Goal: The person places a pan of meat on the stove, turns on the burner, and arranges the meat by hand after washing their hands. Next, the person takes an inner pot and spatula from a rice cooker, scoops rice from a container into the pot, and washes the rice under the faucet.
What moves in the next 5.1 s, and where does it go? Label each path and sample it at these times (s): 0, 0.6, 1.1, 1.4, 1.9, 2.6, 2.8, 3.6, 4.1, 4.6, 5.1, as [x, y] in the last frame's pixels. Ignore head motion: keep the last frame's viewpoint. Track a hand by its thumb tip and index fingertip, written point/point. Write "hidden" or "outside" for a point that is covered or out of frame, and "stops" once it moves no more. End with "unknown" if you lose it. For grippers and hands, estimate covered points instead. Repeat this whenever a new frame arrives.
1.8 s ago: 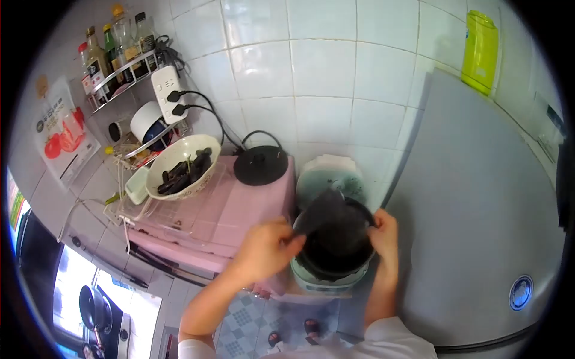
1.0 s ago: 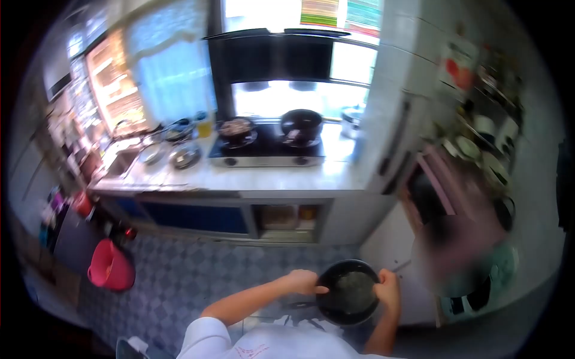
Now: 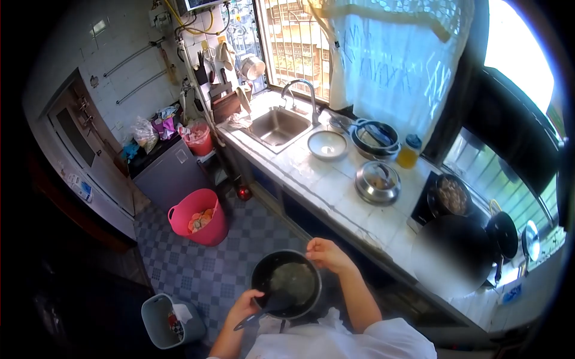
orange and black inner pot: [287, 284] [232, 164] [248, 130] [264, 127] [277, 125] [283, 119] [281, 118] [279, 119] [279, 119] [276, 119] [274, 119]
dark rice spatula: [267, 309] [220, 181] [235, 139] [252, 136] [269, 130] [277, 118] [274, 117] [273, 114] [279, 117] [280, 123] [279, 123]
faucet lever handle: [318, 111] [318, 111] [318, 111] [319, 106] [314, 99] stops
left hand: [260, 293]/[268, 289] [217, 176]/[230, 175] [236, 135]/[245, 138] [251, 132]/[256, 135] [264, 129]/[267, 131] [269, 123]/[273, 124] [268, 121]/[273, 125] [266, 119]/[271, 119] [266, 120]/[271, 121] [264, 121]/[269, 122] [263, 123]/[266, 122]
right hand: [309, 257]/[312, 252] [300, 160]/[301, 161] [312, 104]/[313, 104] [324, 101]/[323, 103] [324, 108]/[325, 109] [280, 120]/[283, 121] [278, 118]/[280, 118] [271, 119]/[273, 117] [284, 117]/[286, 117] [321, 107]/[324, 100] [315, 107]/[320, 101]

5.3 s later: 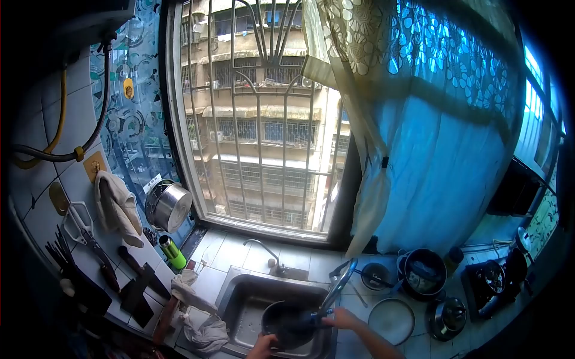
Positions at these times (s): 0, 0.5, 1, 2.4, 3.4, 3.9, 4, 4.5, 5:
orange and black inner pot: [288, 325] [277, 319] [253, 310] outside hidden hidden hidden hidden hidden
dark rice spatula: [304, 325] [285, 328] [268, 326] outside hidden hidden hidden hidden hidden
left hand: [276, 340]/[271, 332] [274, 336]/[250, 320] [249, 330]/[234, 306] outside unknown
right hand: [325, 320]/[331, 311] [288, 341]/[293, 340] [264, 330]/[266, 329] outside unknown

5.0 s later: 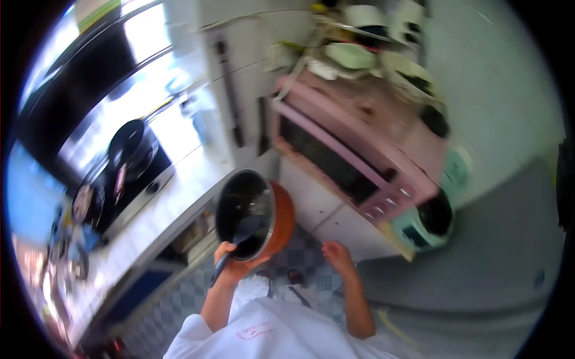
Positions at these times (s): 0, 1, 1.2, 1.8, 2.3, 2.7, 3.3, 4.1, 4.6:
orange and black inner pot: [253, 215] [175, 308] [173, 311] [192, 285] [197, 272] [202, 275] [211, 278] [209, 279] [207, 280]
dark rice spatula: [233, 246] [177, 338] [180, 334] [200, 300] [199, 283] [200, 286] [208, 289] stops
clear rice container lid: hidden hidden hidden hidden [188, 236] [183, 238] [169, 217] stops
left hand: [233, 246]/[256, 234] [171, 337]/[174, 321] [175, 335]/[180, 323] [196, 298]/[200, 294] [198, 282]/[201, 279] [201, 285]/[203, 284] [208, 289]/[208, 284] stops
right hand: [322, 251]/[323, 246] [184, 309]/[184, 314] [178, 305]/[179, 309] [200, 261]/[202, 264] [192, 244]/[193, 244] [189, 244]/[189, 243] [168, 213]/[170, 207] [184, 240]/[184, 231] [185, 239]/[184, 229]

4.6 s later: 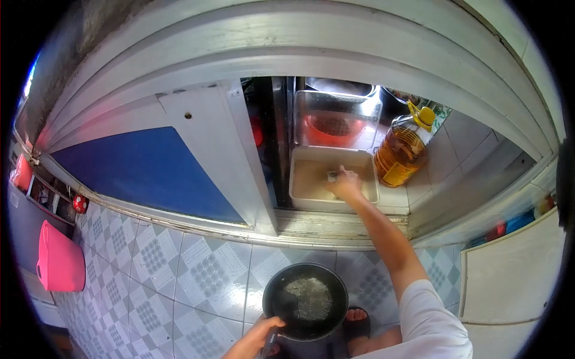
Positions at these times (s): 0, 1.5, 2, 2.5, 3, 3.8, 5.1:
orange and black inner pot: [305, 302] [309, 263] [299, 265] [304, 269] [299, 273] [306, 268] [292, 309]
dark rice spatula: [279, 318] [293, 277] [287, 298] [283, 299] [277, 305] [286, 298] [270, 333]
small white patterned bowl: [333, 180] [329, 228] [313, 258] [335, 181] [326, 178] [321, 249] [333, 188]
left hand: [283, 322]/[284, 312] [296, 278]/[306, 273] [292, 285]/[300, 275] [287, 291]/[295, 283] [283, 297]/[290, 289] [291, 287]/[299, 280] [270, 333]/[276, 330]
right hand: [328, 184]/[341, 167] [352, 227]/[344, 203] [336, 276]/[329, 252] [340, 185]/[353, 165] [332, 173]/[343, 167] [342, 263]/[332, 233] [346, 114]/[354, 93]

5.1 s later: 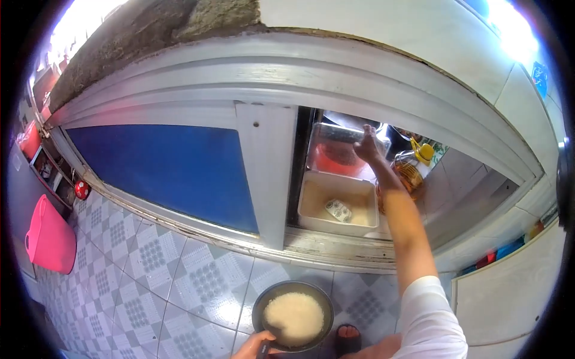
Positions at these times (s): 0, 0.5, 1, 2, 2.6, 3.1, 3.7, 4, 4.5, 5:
orange and black inner pot: [293, 316] [243, 292] hidden hidden hidden hidden [64, 65] [71, 64] [77, 65] [76, 60]
dark rice spatula: [270, 337] [230, 327] [75, 286] hidden hidden hidden [52, 74] [59, 73] [62, 77] [67, 62]
faucet lever handle: hidden hidden hidden [115, 30] [115, 30] [115, 30] [114, 25] [108, 20] hidden hidden
clear rice container lid: [346, 151] [335, 207] hidden hidden hidden hidden hidden hidden hidden hidden
left hand: [270, 337]/[275, 336] [230, 318]/[237, 317] unknown
right hand: [357, 145]/[366, 127] [347, 228]/[348, 224] unknown

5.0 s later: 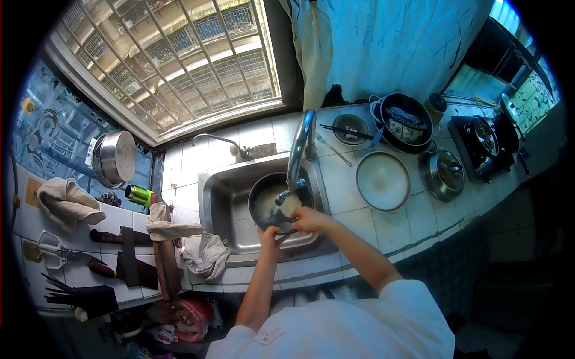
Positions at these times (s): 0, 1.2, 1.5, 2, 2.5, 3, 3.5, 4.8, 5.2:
dark rice spatula: [281, 220] [285, 205] [279, 226] [278, 220] [286, 228] [283, 205] [274, 226] [290, 208] [292, 208]
faucet lever handle: [311, 139] [311, 139] [311, 139] [311, 139] [311, 139] [311, 139] [311, 139] [293, 118] [295, 123]
left hand: [275, 228]/[274, 220] [266, 231]/[269, 227] [265, 229]/[268, 224] [269, 233]/[274, 227] [269, 234]/[267, 223] [266, 233]/[270, 228] stops
right hand: [293, 226]/[292, 221] [299, 212]/[297, 206] [306, 233]/[306, 233] [299, 226]/[294, 220] [307, 231]/[307, 229] [296, 211]/[297, 209] [299, 235]/[293, 228] [295, 138]/[297, 126] [301, 135]/[300, 125]

